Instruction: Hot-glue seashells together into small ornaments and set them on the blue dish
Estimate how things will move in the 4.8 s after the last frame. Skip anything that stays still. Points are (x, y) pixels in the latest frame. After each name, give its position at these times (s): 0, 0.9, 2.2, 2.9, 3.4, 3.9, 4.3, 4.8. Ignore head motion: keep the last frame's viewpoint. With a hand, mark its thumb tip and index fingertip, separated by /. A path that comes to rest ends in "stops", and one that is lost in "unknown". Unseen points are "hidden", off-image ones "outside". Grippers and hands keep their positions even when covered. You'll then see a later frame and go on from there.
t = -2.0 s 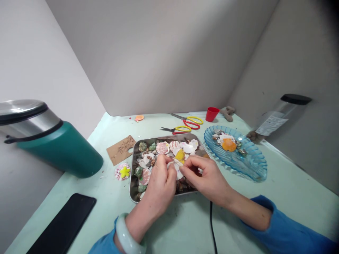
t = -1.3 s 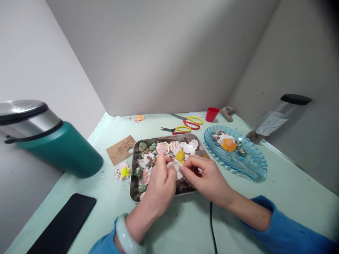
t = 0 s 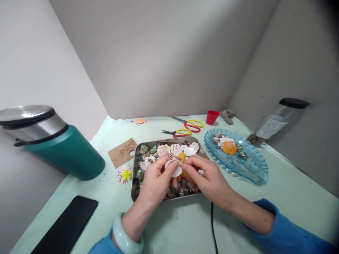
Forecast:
white seashell ornament: (174, 168) (176, 170) (164, 159) (168, 164) (176, 167) (176, 169) (175, 169) (165, 160)
yellow hot glue gun: (185, 171) (185, 171) (184, 170) (201, 146) (200, 152) (201, 152) (201, 154) (204, 155)
left hand: (178, 161)/(180, 167) (182, 163)/(185, 166) (167, 152)/(171, 151) (174, 158)/(174, 162) (180, 162)/(180, 169) (180, 163)/(179, 173) (181, 163)/(178, 173) (170, 155)/(171, 154)
right hand: (183, 165)/(187, 176) (184, 168)/(194, 182) (188, 180)/(191, 172) (187, 158)/(188, 153) (185, 163)/(187, 157) (184, 164)/(187, 157) (184, 164)/(187, 157) (192, 164)/(187, 164)

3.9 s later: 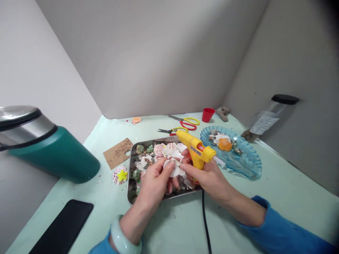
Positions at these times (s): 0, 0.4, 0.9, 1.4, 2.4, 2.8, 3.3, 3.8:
white seashell ornament: (172, 168) (171, 168) (161, 160) stops
yellow hot glue gun: (197, 150) (197, 152) (200, 153) (191, 163) (190, 163) (190, 163) (193, 158) (195, 154)
left hand: (176, 161)/(175, 172) (177, 161)/(175, 172) (165, 154)/(167, 153) (161, 152)/(155, 157) (162, 155)/(157, 160) (161, 153)/(155, 158) (163, 154)/(158, 158) (165, 155)/(159, 161)
right hand: (180, 163)/(184, 155) (180, 163)/(183, 156) (188, 163)/(183, 162) (182, 174)/(178, 170) (182, 172)/(180, 171) (182, 173)/(180, 172) (184, 172)/(183, 173) (186, 169)/(184, 170)

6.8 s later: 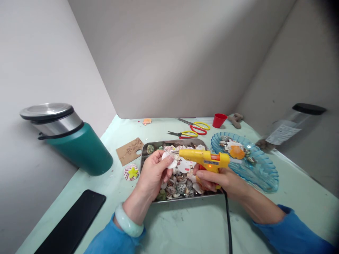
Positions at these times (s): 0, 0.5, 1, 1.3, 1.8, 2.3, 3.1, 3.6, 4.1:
white seashell ornament: (169, 159) (171, 160) (170, 160) (170, 160) (166, 157) (164, 156) (182, 168) stops
left hand: (175, 155)/(168, 160) (176, 156)/(169, 160) (177, 156)/(169, 160) (177, 155)/(169, 160) (172, 152)/(165, 158) (169, 151)/(163, 156) (189, 163)/(180, 163) (190, 165)/(180, 168) (190, 165)/(181, 168)
right hand: (196, 172)/(194, 173) (196, 171)/(196, 174) (196, 171)/(195, 173) (196, 171)/(195, 175) (196, 172)/(195, 174) (196, 170)/(196, 172) (193, 165)/(194, 160) stops

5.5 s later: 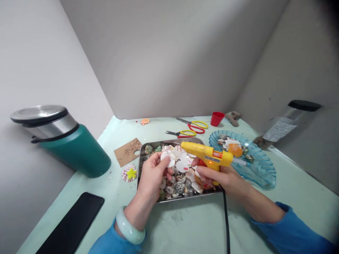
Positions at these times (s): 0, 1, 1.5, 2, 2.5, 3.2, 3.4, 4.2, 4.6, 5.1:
white seashell ornament: (167, 159) (168, 158) (166, 158) (162, 156) (163, 156) (164, 157) (161, 156) (166, 158) (162, 155) (163, 156)
yellow hot glue gun: (208, 155) (202, 159) (201, 159) (200, 162) stops
left hand: (173, 155)/(170, 156) (171, 154)/(166, 156) (169, 153)/(166, 155) (163, 151)/(161, 153) (165, 152)/(162, 154) (165, 152)/(163, 155) (163, 151)/(161, 154) (168, 153)/(167, 155) (164, 150)/(162, 153) (164, 152)/(163, 154)
right hand: (197, 167)/(193, 165) (193, 173)/(192, 172) (194, 173)/(192, 173) (194, 178)/(191, 175) stops

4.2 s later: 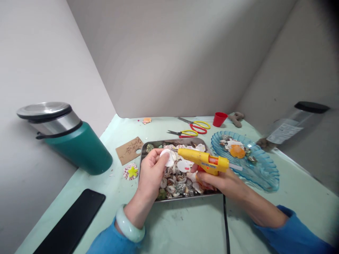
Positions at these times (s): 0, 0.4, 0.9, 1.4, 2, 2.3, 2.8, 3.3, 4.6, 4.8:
white seashell ornament: (167, 157) (163, 155) (165, 155) (165, 155) (163, 155) (166, 156) (165, 156) (177, 161) (183, 165) (183, 165)
yellow hot glue gun: (204, 160) (203, 162) (204, 162) (204, 161) (203, 163) (205, 160) (187, 171) (196, 177) stops
left hand: (170, 153)/(168, 154) (165, 150)/(163, 152) (166, 151)/(164, 153) (166, 151)/(164, 154) (164, 150)/(162, 153) (167, 151)/(164, 155) (167, 153)/(162, 153) (178, 156)/(170, 158) (180, 157)/(180, 161) (180, 158)/(181, 161)
right hand: (196, 173)/(193, 172) (195, 177)/(192, 175) (196, 175)/(193, 174) (196, 175)/(193, 174) (196, 178)/(192, 176) (197, 175)/(193, 172) (190, 180)/(188, 169) (186, 160)/(188, 170) (193, 166)/(193, 170) (193, 166)/(193, 169)

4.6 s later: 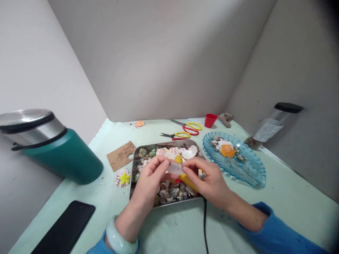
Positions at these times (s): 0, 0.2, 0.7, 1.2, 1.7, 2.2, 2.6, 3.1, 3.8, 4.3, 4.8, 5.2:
white seashell ornament: (175, 169) (175, 169) (175, 171) (178, 171) (177, 173) (177, 174) (178, 175) (177, 173) (173, 174) (172, 171) (172, 175) (171, 175)
left hand: (171, 161)/(172, 165) (171, 162)/(172, 165) (170, 163)/(167, 163) (176, 165)/(172, 161) (182, 169)/(181, 177) (182, 169)/(181, 178) (183, 171)/(183, 182) (182, 173)/(188, 179) (178, 165)/(177, 179) (181, 169)/(181, 173) (180, 167)/(177, 173) (181, 168)/(177, 174)
right hand: (185, 169)/(184, 173) (185, 169)/(185, 172) (185, 169)/(187, 176) (186, 168)/(188, 173) (186, 168)/(187, 176) (186, 171)/(190, 180) (186, 172)/(191, 182) (189, 174)/(193, 184) (182, 173)/(186, 181) (184, 172)/(188, 179) (183, 178)/(188, 185) (183, 180)/(187, 187)

